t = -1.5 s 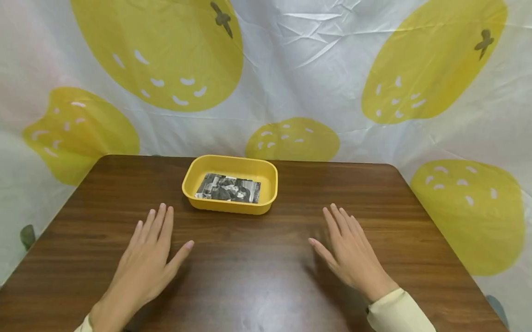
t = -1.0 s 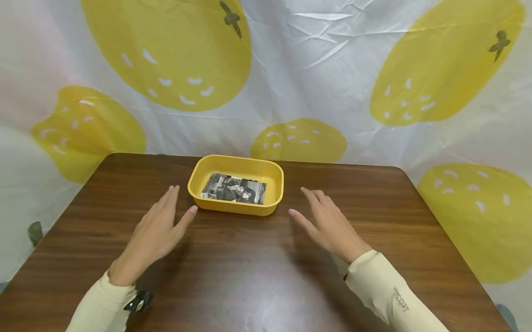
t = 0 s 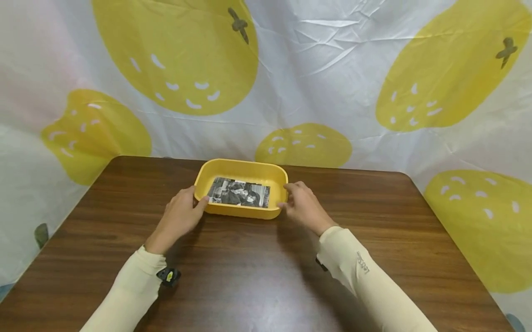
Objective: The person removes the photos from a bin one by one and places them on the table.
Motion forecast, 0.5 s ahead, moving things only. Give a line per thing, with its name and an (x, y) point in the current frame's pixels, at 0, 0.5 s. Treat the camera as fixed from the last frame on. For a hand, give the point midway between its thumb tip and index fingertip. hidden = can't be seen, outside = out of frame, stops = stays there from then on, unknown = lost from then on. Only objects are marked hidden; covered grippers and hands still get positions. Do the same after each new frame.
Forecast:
right hand: (284, 192) (263, 183)

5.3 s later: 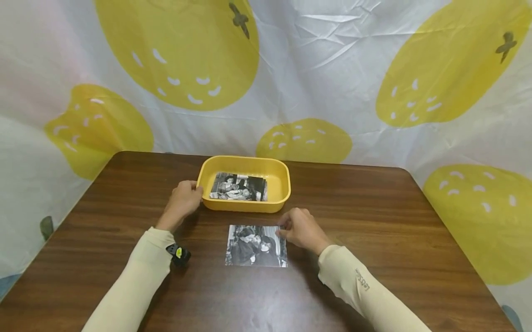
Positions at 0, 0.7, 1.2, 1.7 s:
right hand: (280, 227) (276, 201) (259, 185) (258, 189)

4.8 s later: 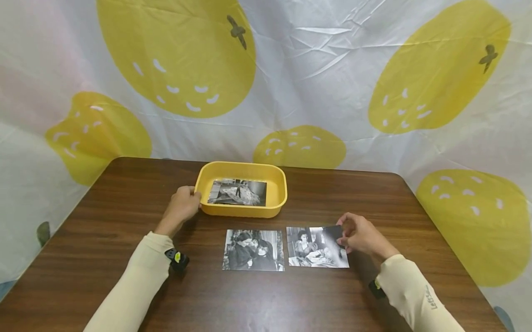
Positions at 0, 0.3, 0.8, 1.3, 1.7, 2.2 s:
right hand: (336, 232) (336, 233) (336, 234) (329, 211) (289, 185) (259, 190)

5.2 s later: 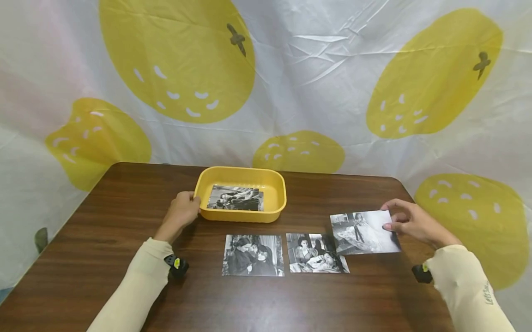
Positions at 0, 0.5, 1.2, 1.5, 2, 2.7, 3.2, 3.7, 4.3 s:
black-and-white photo of a small standing figure: (365, 232) (375, 251) stops
black-and-white portrait photo of an embracing couple: (235, 198) (235, 198) (235, 198) (235, 198) (235, 198) (235, 198) (235, 199) (234, 196) (250, 181)
right hand: (378, 216) (387, 236) (387, 239) (388, 238) (356, 204) (269, 183) (251, 198) (257, 188) (275, 174)

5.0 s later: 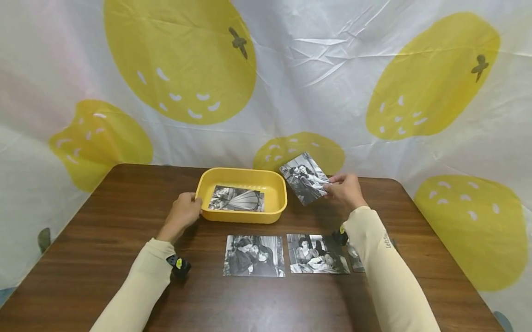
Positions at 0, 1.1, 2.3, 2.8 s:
black-and-white portrait photo of an embracing couple: (305, 179) (307, 201) stops
right hand: (326, 184) (321, 211) (254, 193) (253, 197)

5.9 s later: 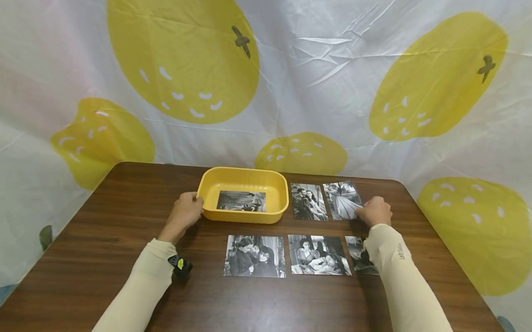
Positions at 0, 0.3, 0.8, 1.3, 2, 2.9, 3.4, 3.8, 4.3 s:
right hand: (358, 209) (357, 212) (356, 206) (326, 185) (284, 183) (262, 206) (261, 202) (259, 197) (268, 187)

